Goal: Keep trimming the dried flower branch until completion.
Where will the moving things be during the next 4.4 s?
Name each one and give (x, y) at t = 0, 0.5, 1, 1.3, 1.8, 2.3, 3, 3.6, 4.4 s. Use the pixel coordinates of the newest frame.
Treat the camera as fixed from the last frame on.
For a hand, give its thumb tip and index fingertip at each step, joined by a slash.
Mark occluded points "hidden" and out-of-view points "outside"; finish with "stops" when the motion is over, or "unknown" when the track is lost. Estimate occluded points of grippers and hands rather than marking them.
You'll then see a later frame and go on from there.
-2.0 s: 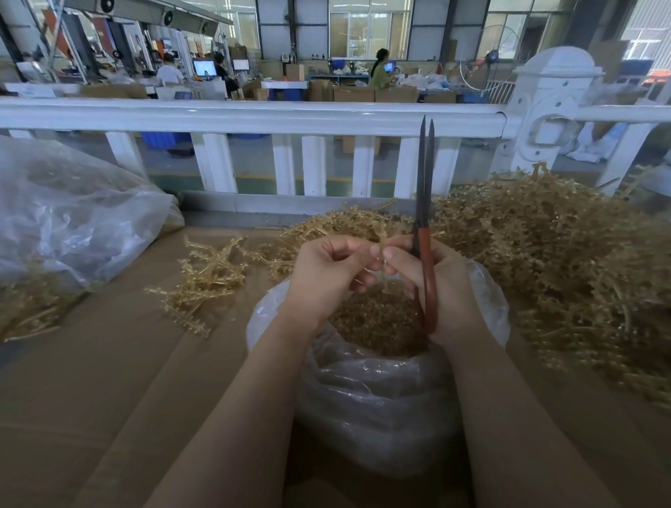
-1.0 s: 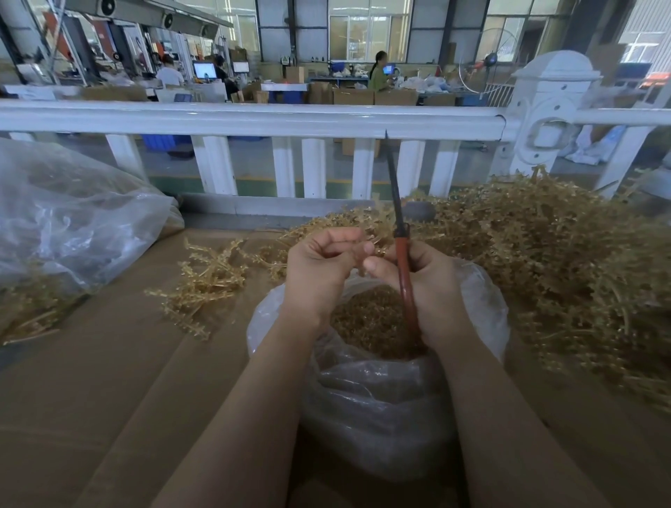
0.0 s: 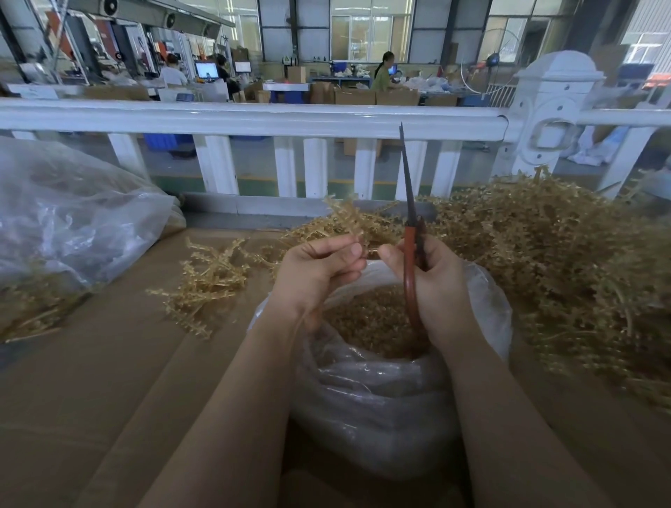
red-handled scissors: (412, 226) (377, 257) (374, 259) (374, 259) (372, 259) (370, 260) (369, 260) (372, 259) (375, 257)
golden dried flower branch: (351, 228) (283, 204) (278, 219) (273, 213) (279, 217) (277, 213) (300, 213) (306, 210) (308, 214)
left hand: (362, 251)/(361, 242) (332, 236)/(334, 226) (331, 238)/(335, 232) (331, 236)/(336, 231) (325, 234)/(333, 232) (321, 234)/(331, 235) (325, 244)/(340, 250) (329, 245)/(338, 254) (330, 243)/(344, 250)
right hand: (378, 249)/(389, 250) (349, 278)/(375, 266) (350, 279)/(380, 274) (351, 278)/(382, 276) (350, 281)/(383, 280) (346, 283)/(372, 274) (348, 283)/(375, 276) (349, 285)/(372, 274) (351, 280)/(376, 285)

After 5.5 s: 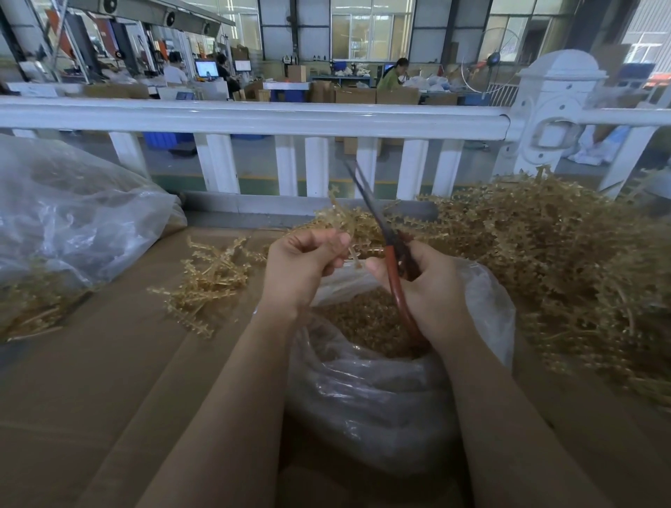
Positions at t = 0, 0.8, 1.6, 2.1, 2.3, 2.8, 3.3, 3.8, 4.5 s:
red-handled scissors: (392, 243) (375, 257) (378, 253) (376, 259) (378, 258) stops
golden dried flower branch: (344, 228) (344, 235) (351, 231) (348, 246) (352, 246) (355, 248) (356, 248) stops
left hand: (348, 239)/(345, 243) (334, 241)/(342, 245) (346, 242)/(352, 243) (330, 239)/(339, 236) (335, 233)/(344, 236) (338, 228)/(350, 231) (340, 228)/(350, 233) (346, 234)/(352, 238) (337, 234)/(348, 234)
right hand: (366, 258)/(381, 266) (356, 274)/(384, 275) (355, 272)/(387, 277) (355, 280)/(385, 280) (353, 278)/(383, 278) (356, 278)/(386, 281) (355, 278)/(386, 279) (359, 275)/(388, 274) (358, 274)/(387, 271)

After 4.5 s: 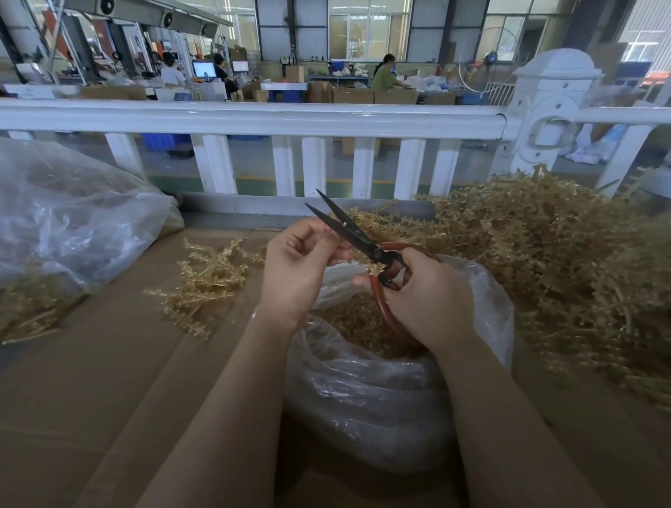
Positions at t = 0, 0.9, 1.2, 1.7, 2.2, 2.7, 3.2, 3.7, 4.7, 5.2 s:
red-handled scissors: (380, 256) (408, 235) (397, 238) (404, 235) (418, 230) (431, 225) (422, 227) (385, 247) (399, 238) (432, 222)
golden dried flower branch: (356, 251) (347, 247) (358, 254) (373, 247) (378, 262) (383, 255) (368, 246) (360, 253) (370, 256) (367, 247)
left hand: (334, 234)/(345, 234) (312, 232)/(322, 236) (336, 240)/(345, 246) (378, 268)/(360, 246) (386, 277)/(383, 268) (393, 269)/(379, 260) (356, 255)/(346, 263) (366, 266)/(349, 274) (371, 269)/(367, 274) (361, 254)/(364, 249)
right hand: (355, 274)/(385, 271) (381, 243)/(383, 264) (369, 259)/(374, 263) (376, 257)/(376, 263) (389, 248)/(389, 265) (396, 242)/(390, 252) (391, 243)/(399, 242) (368, 257)/(374, 260) (374, 251)/(377, 259) (398, 247)/(399, 233)

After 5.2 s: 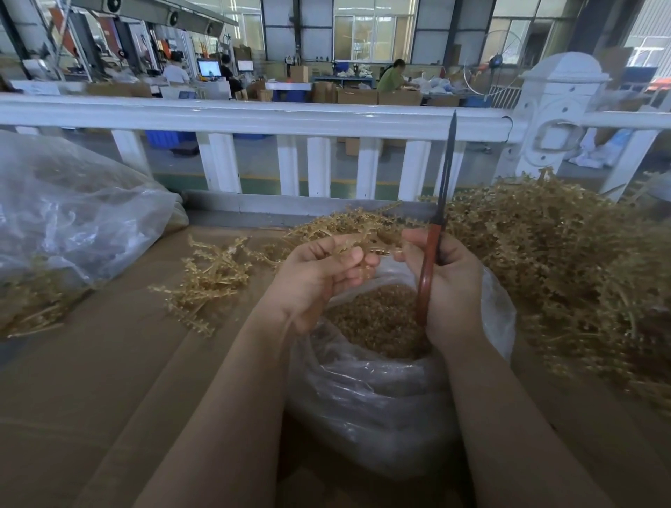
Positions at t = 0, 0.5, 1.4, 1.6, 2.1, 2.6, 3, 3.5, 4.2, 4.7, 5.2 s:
red-handled scissors: (437, 223) (432, 225) (436, 223) (437, 223) (433, 225) (399, 239) (390, 246) (387, 249) (395, 245) (392, 247) (433, 224)
golden dried flower branch: (372, 247) (367, 246) (365, 234) (368, 233) (362, 234) (225, 235) hidden hidden hidden hidden hidden
golden dried flower branch: (273, 257) (273, 257) (273, 257) (273, 257) (273, 257) (273, 257) (273, 257) (283, 255) (286, 245) (244, 190) (351, 214)
left hand: (366, 254)/(369, 249) (372, 259)/(371, 239) (363, 254)/(361, 241) (359, 253)/(359, 238) (353, 247)/(354, 233) (231, 256)/(207, 221) (247, 270)/(200, 216) (269, 263)/(278, 244) (280, 256)/(283, 251) (244, 200)/(241, 193) (337, 217)/(341, 212)
right hand: (402, 247)/(404, 234) (397, 247)/(400, 236) (392, 248)/(391, 233) (391, 247)/(392, 232) (392, 250)/(391, 236) (386, 252)/(393, 259) (383, 255)/(393, 269) (380, 259)/(391, 269) (383, 254)/(396, 262) (387, 254)/(395, 269) (400, 243)/(396, 256)

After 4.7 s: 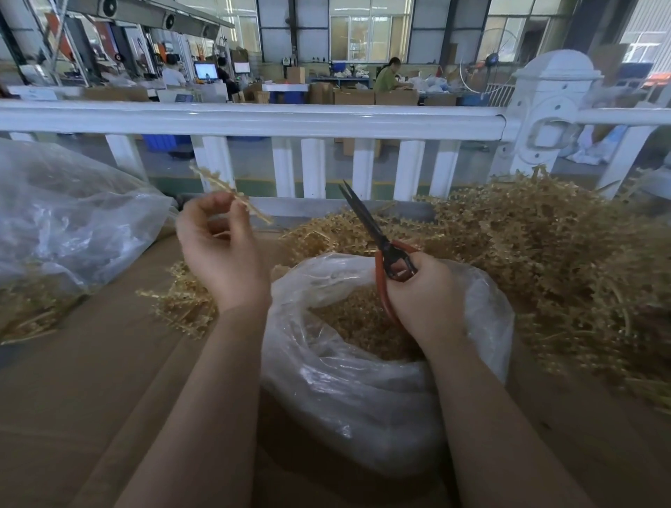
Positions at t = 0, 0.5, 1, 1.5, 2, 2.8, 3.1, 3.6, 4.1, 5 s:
red-handled scissors: (386, 248) (425, 225) (412, 228) (427, 225) (405, 230) (390, 233) (381, 245) (368, 258) (367, 258) (364, 262)
golden dried flower branch: (231, 195) (338, 217) (347, 226) (359, 243) (351, 256) (329, 240) (313, 233) (297, 230) (295, 227) (300, 232)
left hand: (236, 203)/(232, 197) (328, 219)/(333, 214) (333, 225)/(339, 222) (296, 204)/(342, 232) (369, 265)/(364, 264) (341, 242)/(334, 247) (330, 239)/(322, 232) (319, 234)/(307, 227) (317, 234)/(301, 230) (319, 244)/(307, 234)
right hand: (381, 255)/(389, 270) (392, 244)/(389, 257) (380, 253)/(379, 250) (388, 252)/(393, 248) (373, 259)/(373, 248) (361, 256)/(375, 255) (355, 264)/(372, 256) (341, 285)/(368, 270) (344, 282)/(373, 275) (342, 286)/(368, 278)

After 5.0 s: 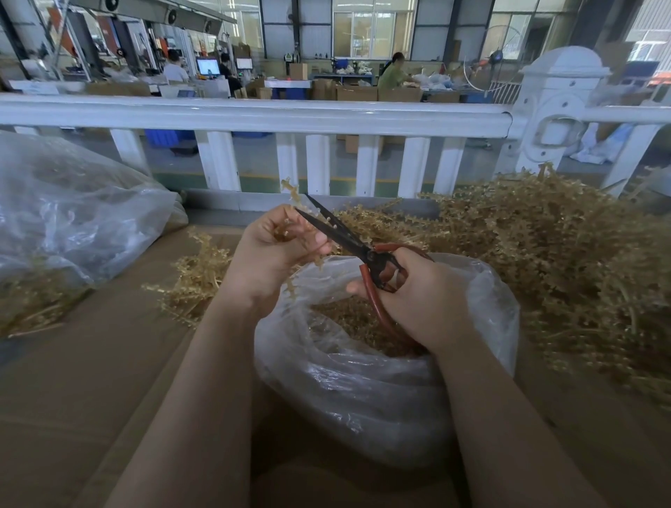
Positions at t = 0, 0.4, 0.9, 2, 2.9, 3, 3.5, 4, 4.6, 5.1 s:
golden dried flower branch: (310, 226) (312, 226) (319, 226) (315, 226) (334, 236) (334, 236) (327, 242) (335, 241) (334, 261) (339, 256)
left hand: (327, 239)/(314, 229) (328, 243)/(319, 232) (333, 245)/(325, 234) (331, 238)/(319, 218) (353, 255)/(346, 232) (353, 257)/(348, 232) (333, 226)/(340, 232) (340, 230)/(347, 237) (341, 249)/(343, 242) (327, 228)/(340, 225)

